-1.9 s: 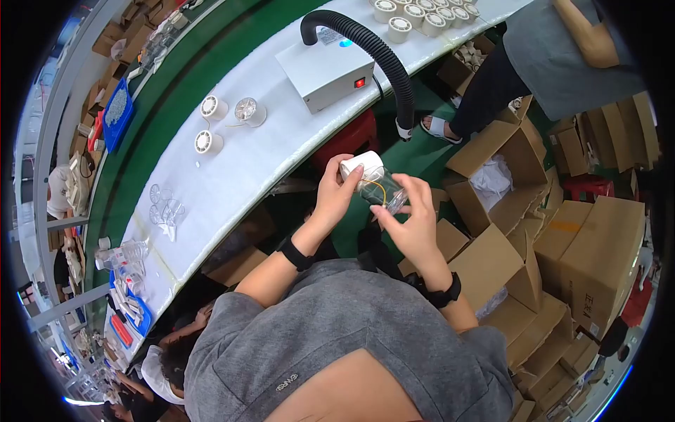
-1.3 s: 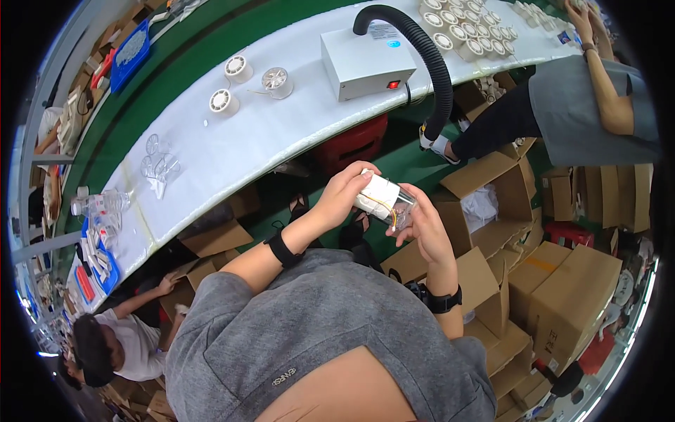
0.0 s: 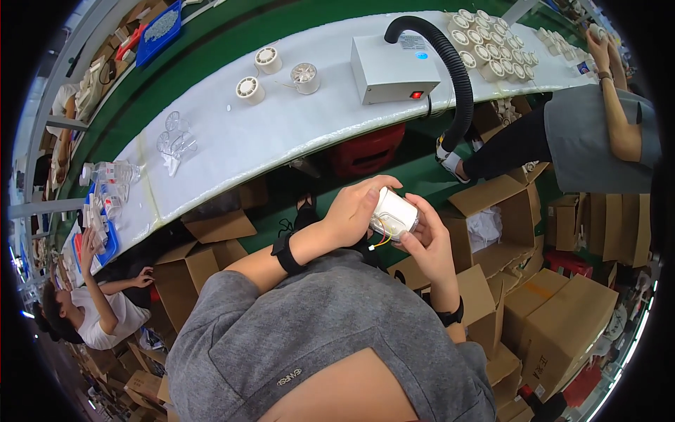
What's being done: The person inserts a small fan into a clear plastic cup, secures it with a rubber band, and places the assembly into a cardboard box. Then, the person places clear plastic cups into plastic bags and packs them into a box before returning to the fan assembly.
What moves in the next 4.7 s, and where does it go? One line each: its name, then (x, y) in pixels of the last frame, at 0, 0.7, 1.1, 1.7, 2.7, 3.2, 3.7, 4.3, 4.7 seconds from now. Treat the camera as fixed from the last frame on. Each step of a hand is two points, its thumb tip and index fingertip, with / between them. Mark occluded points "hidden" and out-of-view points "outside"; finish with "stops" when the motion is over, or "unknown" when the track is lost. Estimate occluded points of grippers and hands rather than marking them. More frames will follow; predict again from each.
small white fan with wire: (393, 212) (392, 210) (397, 210) (366, 200) (305, 80) stops
clear plastic cup: (401, 218) (399, 215) (407, 216) (373, 204) (303, 78) stops
small white fan with wire: (250, 91) (250, 91) (250, 91) (250, 91) (251, 95) (170, 193) (335, 173) (406, 180) (416, 182)
clear plastic cup: (185, 146) (185, 146) (185, 146) (185, 146) (185, 146) (192, 146) (390, 228) (448, 278) (460, 261)
left hand: (377, 189)/(395, 189) (382, 183)/(394, 189) (381, 179)/(399, 187) (336, 182)/(374, 154) (248, 96)/(236, 91) (150, 193)/(168, 171) (328, 156)/(349, 165) (399, 168)/(410, 176) (418, 170)/(414, 166)
right hand: (401, 234)/(407, 196) (397, 242)/(413, 214) (395, 237)/(413, 195) (364, 218)/(377, 180) (262, 57)/(263, 46) (195, 158)/(195, 133) (405, 248)/(384, 207) (456, 297)/(444, 262) (471, 269)/(451, 242)

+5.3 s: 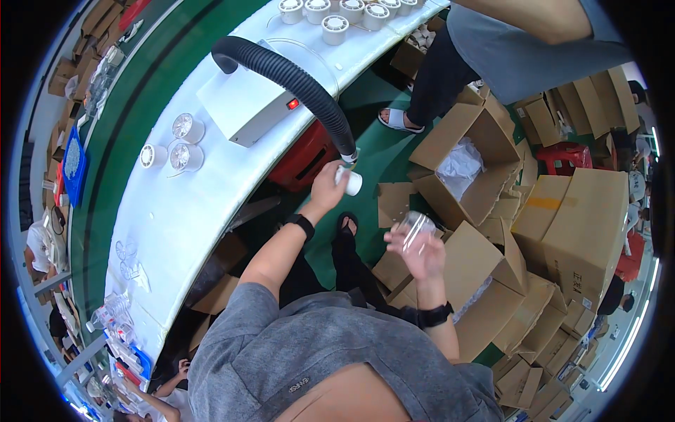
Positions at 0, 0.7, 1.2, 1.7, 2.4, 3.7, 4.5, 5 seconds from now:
small white fan with wire: (349, 181) (272, 235) (303, 213) (323, 237) (315, 249) (315, 270) (166, 198) (175, 119)
clear plastic cup: (412, 232) (351, 164) (369, 201) (355, 231) (344, 242) (330, 265) (177, 187) (177, 116)
left hand: (350, 176)/(343, 165) (249, 216)/(271, 211) (308, 212)/(293, 191) (331, 237)/(321, 207) (316, 237)/(315, 210) (283, 267)/(321, 213) (185, 214)/(201, 194) (165, 156)/(146, 148)
right hand: (431, 236)/(407, 216) (364, 151)/(349, 158) (382, 188)/(373, 188) (368, 213)/(356, 211) (353, 252)/(347, 213) (341, 273)/(340, 227) (207, 182)/(200, 143) (190, 100)/(201, 71)

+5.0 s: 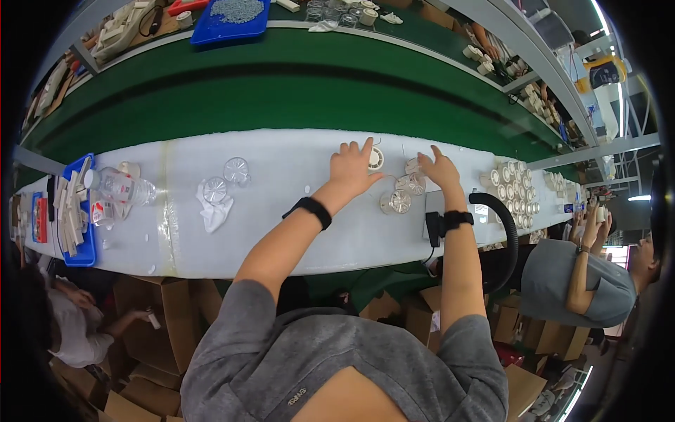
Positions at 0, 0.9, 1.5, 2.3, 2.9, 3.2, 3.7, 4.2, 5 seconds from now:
small white fan with wire: (395, 203) (395, 203) (395, 200) (325, 108) stops
clear plastic cup: (398, 202) (398, 202) (395, 199) (326, 107) stops
small white fan with wire: (415, 167) (348, 77) (177, 68) stops
clear plastic cup: (416, 166) (348, 75) (176, 67) stops
small white fan with wire: (373, 158) (276, 232) (257, 228) (242, 266) (382, 280) (413, 289) (412, 286) (410, 304) (391, 296)
clear plastic cup: (236, 171) (236, 171) (236, 171) (237, 171) (436, 329) (439, 370) (447, 372) (436, 315) (436, 295)
white fan in clear cup: (411, 185) (324, 91) (202, 98) stops
left hand: (379, 173)/(369, 143) (269, 238)/(266, 220) (225, 209)/(254, 200) (211, 256)/(233, 243) (376, 260)/(392, 275) (411, 280)/(419, 291) (415, 271)/(414, 280) (418, 295)/(412, 290) (396, 286)/(394, 288)
right hand: (418, 159)/(435, 149) (331, 74)/(343, 53) (392, 210)/(404, 181) (253, 183)/(229, 163) (459, 310)/(429, 310) (454, 362)/(437, 357) (461, 365)/(446, 360) (447, 316)/(438, 309) (445, 294)/(445, 289)

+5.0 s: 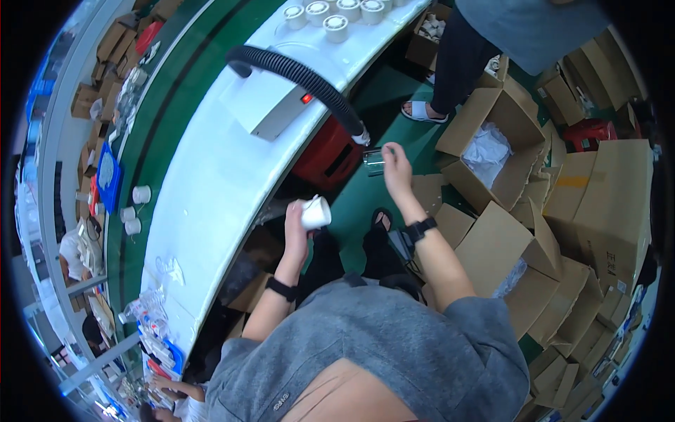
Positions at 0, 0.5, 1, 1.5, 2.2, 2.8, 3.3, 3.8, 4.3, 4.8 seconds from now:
small white fan with wire: (314, 213) (328, 210) (322, 216) (321, 219) (317, 242) (275, 246) (140, 217) (125, 234) stops
clear plastic cup: (377, 161) (357, 211) (336, 220) (324, 224) (320, 245) (276, 249) (139, 214) (124, 235) stops
small white fan with wire: hidden hidden hidden hidden hidden hidden hidden hidden (265, 22) (311, 25)
left hand: (295, 205)/(307, 204) (322, 205)/(320, 194) (309, 211)/(312, 197) (283, 226)/(310, 194) (285, 275)/(307, 215) (245, 277)/(260, 210) (172, 285)/(173, 266) (198, 288)/(203, 276) (213, 213)/(226, 209) (240, 194)/(252, 191)
right hand: (386, 150)/(386, 144) (370, 205)/(368, 188) (349, 212)/(341, 194) (339, 240)/(337, 196) (338, 256)/(333, 209) (292, 256)/(286, 218) (146, 214)/(139, 197) (126, 229)/(113, 218) outside (316, 40)/(312, 23)

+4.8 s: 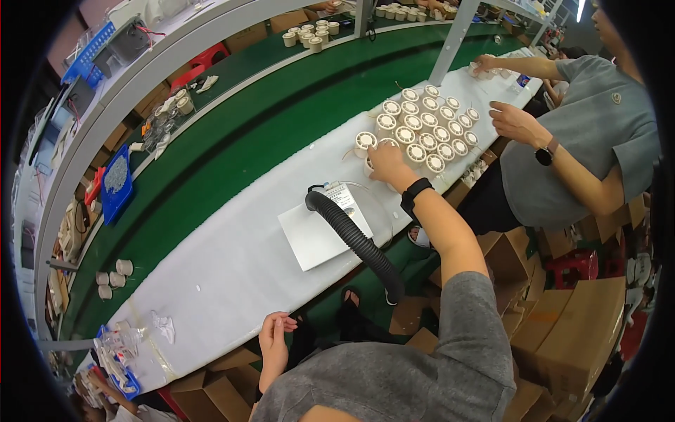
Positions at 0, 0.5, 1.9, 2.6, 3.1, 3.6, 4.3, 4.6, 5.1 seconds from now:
small white fan with wire: (374, 161) (405, 191) (320, 340) (383, 303) (381, 313) (335, 331) (372, 336) (369, 346) (370, 355)
clear plastic cup: (159, 319) (159, 319) (367, 383) (425, 390) (419, 323) (378, 293) (389, 361) (397, 353) (394, 358)
left hand: (278, 318)/(287, 316) (273, 321)/(283, 315) (303, 328)/(320, 336) (376, 292)/(386, 300) (379, 309)/(376, 296) (327, 324)/(337, 326) (364, 322)/(369, 328) (361, 329)/(364, 335) (361, 342)/(369, 342)
right hand: (373, 176)/(375, 155) (426, 183)/(401, 163) (370, 365)/(347, 376) (446, 375)/(413, 381) (435, 319)/(415, 317) (392, 286)/(379, 287) (379, 369)/(391, 358) (391, 361)/(401, 341) (398, 368)/(399, 342)

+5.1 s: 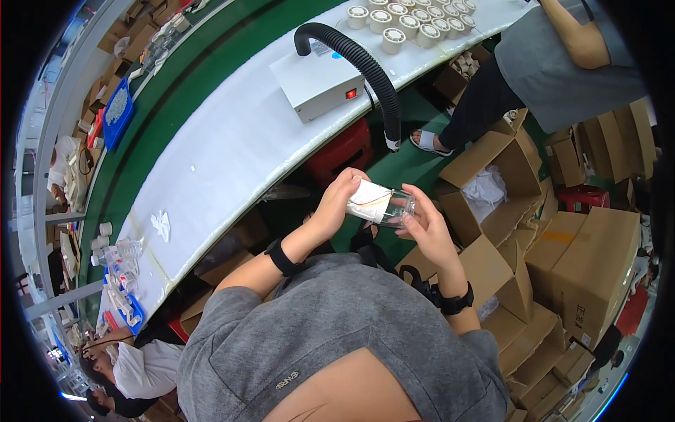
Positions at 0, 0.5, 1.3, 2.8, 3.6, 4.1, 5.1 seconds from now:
small white fan with wire: (369, 200) (375, 213) (379, 218) (369, 225) (367, 222) (374, 220) (388, 223)
clear plastic cup: (399, 209) (398, 219) (397, 221) (400, 230) (399, 229) (404, 226) (404, 228)
left hand: (357, 179)/(368, 185) (362, 209)/(370, 187) (366, 193)/(379, 201) (370, 220)/(368, 203) (371, 223)/(363, 205) (373, 211)/(375, 198) (361, 195)/(386, 195)
right hand: (404, 218)/(404, 187) (405, 230)/(400, 197) (400, 241)/(409, 199) (401, 250)/(398, 204) (404, 242)/(404, 235) (407, 256)/(409, 241) (400, 253)/(412, 203)

